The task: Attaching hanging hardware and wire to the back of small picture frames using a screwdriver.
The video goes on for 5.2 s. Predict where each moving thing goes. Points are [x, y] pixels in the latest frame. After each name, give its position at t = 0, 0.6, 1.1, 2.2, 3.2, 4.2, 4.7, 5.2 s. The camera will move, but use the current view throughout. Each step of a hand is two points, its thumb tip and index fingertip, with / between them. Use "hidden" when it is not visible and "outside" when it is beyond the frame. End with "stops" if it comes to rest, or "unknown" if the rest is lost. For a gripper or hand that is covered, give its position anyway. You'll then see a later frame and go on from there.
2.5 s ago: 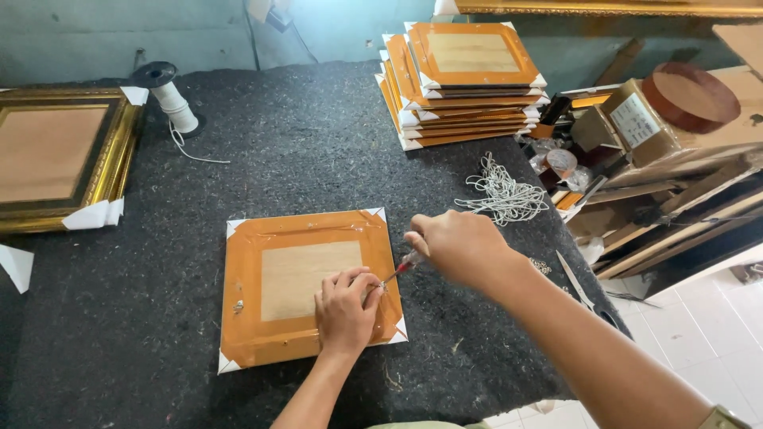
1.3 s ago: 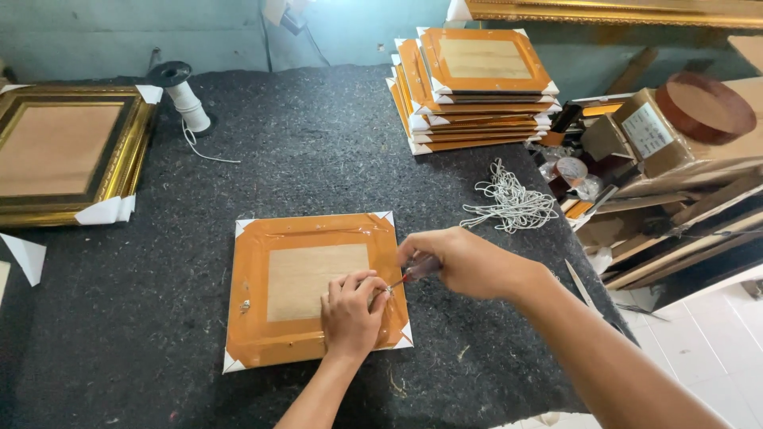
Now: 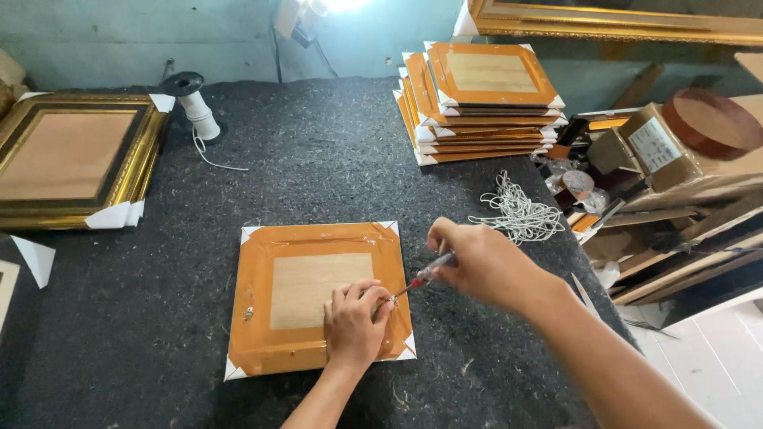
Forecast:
red-collared screwdriver: [422, 278] [426, 285] [428, 285] [427, 291] stops
right hand: [439, 272]/[438, 254] [439, 264]/[441, 254] [440, 290]/[432, 242] [448, 292]/[444, 280] [449, 282]/[434, 288] [434, 270]/[445, 250] [453, 289]/[441, 293] [438, 283]/[435, 271]

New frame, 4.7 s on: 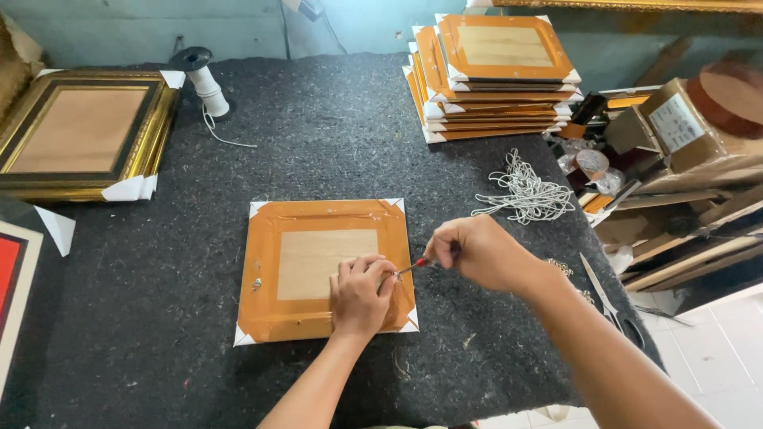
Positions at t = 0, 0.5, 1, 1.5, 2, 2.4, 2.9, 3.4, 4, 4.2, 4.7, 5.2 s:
red-collared screwdriver: [423, 262] [424, 260] [427, 264] [459, 293] [442, 256] [458, 282] stops
left hand: [393, 281]/[391, 273] [394, 279]/[391, 276] [394, 279]/[391, 276] [394, 279]/[391, 275] [392, 276]/[391, 280] [393, 278]/[390, 280] [395, 282]/[393, 286] [395, 281]/[392, 284] [395, 280]/[391, 285] [394, 282]/[391, 285] [395, 280]/[391, 284] [407, 289]/[402, 289]
right hand: [453, 260]/[441, 263] [440, 254]/[437, 243] [444, 260]/[441, 248] [467, 308]/[462, 295] [432, 285]/[431, 263] [403, 275]/[395, 270] [403, 280]/[405, 273] [401, 276]/[402, 271] [401, 275]/[403, 269] [398, 281]/[410, 273] [398, 279]/[406, 271] [411, 288]/[434, 284]

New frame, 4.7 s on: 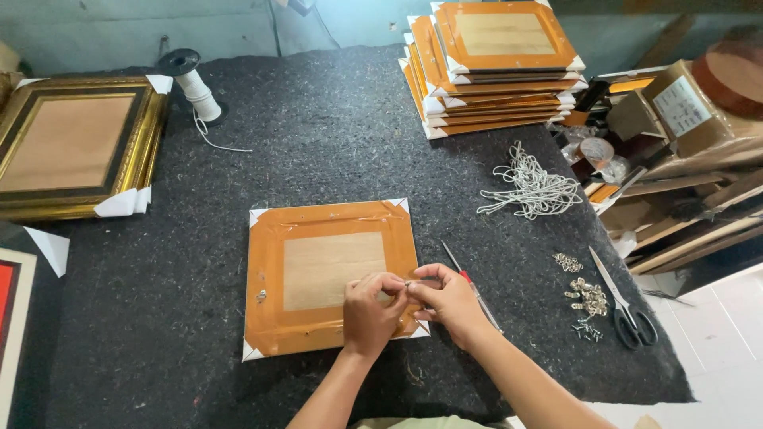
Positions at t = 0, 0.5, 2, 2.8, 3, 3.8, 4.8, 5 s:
small metal D-ring hanger: [407, 284] [418, 291] [603, 301] [595, 270] [599, 256] hidden [515, 284] [496, 297]
left hand: [406, 288]/[402, 294] [419, 297]/[414, 298] [598, 305]/[599, 301] [590, 276]/[594, 270] [591, 260]/[599, 254] [549, 301]/[555, 296] [506, 292]/[506, 283] [496, 297]/[497, 288]
right hand: [409, 287]/[416, 277] [422, 296]/[446, 291] [641, 334]/[629, 324] [634, 328]/[623, 319] [631, 321]/[626, 311] [588, 274]/[588, 268] [525, 284]/[536, 288] [503, 295]/[511, 293]

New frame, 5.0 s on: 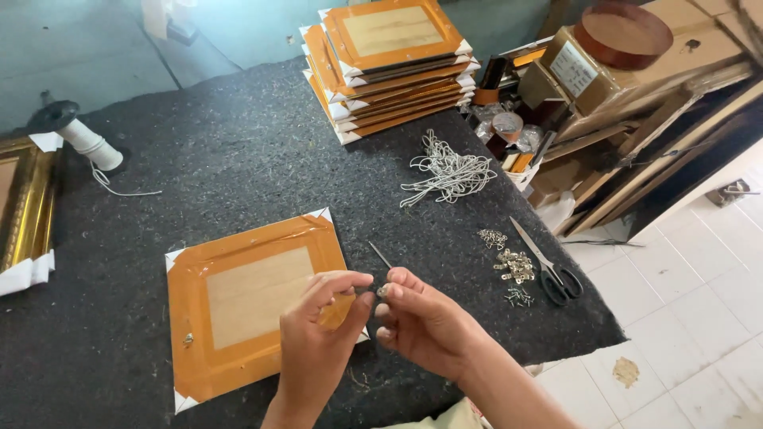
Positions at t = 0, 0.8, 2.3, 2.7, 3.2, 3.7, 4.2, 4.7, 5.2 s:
small metal D-ring hanger: [383, 291] [363, 288] [352, 298] [345, 302] [352, 290] [359, 279] [352, 288] [346, 286] [343, 282]
left hand: [370, 293]/[373, 284] [360, 297]/[356, 297] [345, 302]/[343, 304] [341, 304]/[337, 315] [348, 312]/[352, 326] [358, 291]/[349, 294] [340, 287]/[340, 298] [334, 285]/[331, 298] [329, 284]/[330, 288]
right hand: [388, 287]/[399, 283] [372, 289]/[376, 274] [364, 290]/[375, 256] [358, 297]/[367, 263] [364, 286]/[383, 263] [372, 272]/[389, 235] [340, 293]/[343, 275] [346, 297]/[356, 266] [356, 276]/[352, 282]

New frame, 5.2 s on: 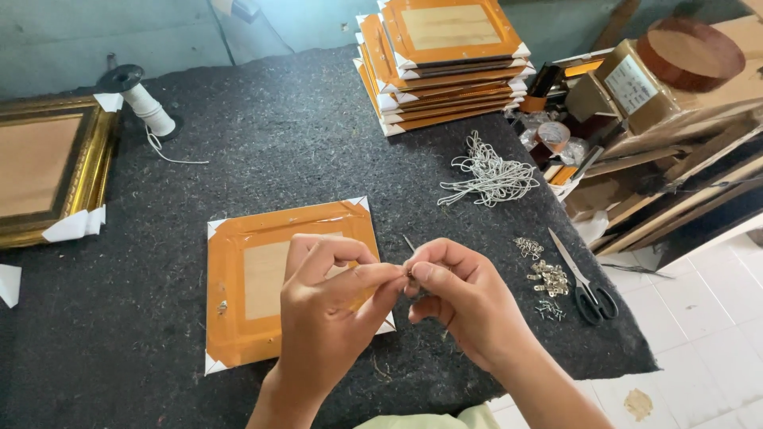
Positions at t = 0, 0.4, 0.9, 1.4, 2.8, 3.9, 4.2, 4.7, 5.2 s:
red-collared screwdriver: [410, 245] [410, 245] [410, 245] [410, 245] [410, 245] [410, 245] [464, 271] [280, 356] [118, 399]
small metal D-ring hanger: [408, 272] [408, 271] [399, 259] [428, 269] [556, 268] hidden hidden hidden hidden
left hand: [399, 272]/[402, 276] [402, 269]/[399, 275] [393, 259]/[393, 266] [417, 266]/[417, 280] [549, 268]/[550, 266] [405, 298]/[415, 328] [301, 336]/[328, 349] [203, 358]/[196, 341] [215, 337]/[207, 315]
right hand: [417, 268]/[411, 273] [415, 263]/[413, 268] [417, 262]/[420, 270] [517, 268]/[518, 266] [575, 266]/[562, 260] [487, 297]/[480, 278] [444, 297]/[450, 281] [358, 348]/[346, 310] [259, 356]/[253, 335]

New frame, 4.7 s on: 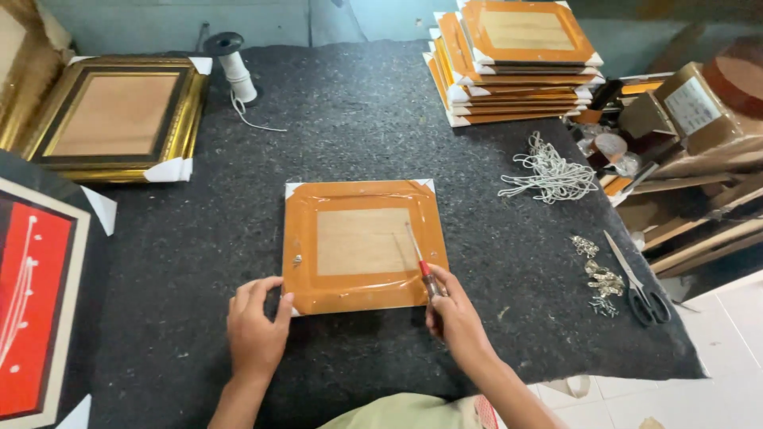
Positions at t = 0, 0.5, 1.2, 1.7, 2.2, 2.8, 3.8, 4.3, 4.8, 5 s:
red-collared screwdriver: [424, 269] [348, 284] [333, 266] [304, 240] [301, 241] [302, 229] [291, 238] [298, 231] [286, 234] [302, 235]
small metal screw: hidden hidden [288, 259] [274, 259] [277, 259] [278, 256] [273, 257] [274, 257] [263, 257] [279, 258]
left hand: [288, 297]/[281, 281] [297, 280]/[290, 261] [291, 279]/[285, 255] [289, 279]/[283, 254] [291, 280]/[278, 260] stops
right hand: [437, 303]/[423, 270] [346, 297]/[336, 281] [328, 277]/[325, 263] [292, 230]/[293, 220] [273, 228]/[300, 230] [263, 203]/[311, 215] [264, 228]/[272, 225] [261, 207]/[304, 207] [298, 212]/[262, 234] [280, 226]/[289, 210]

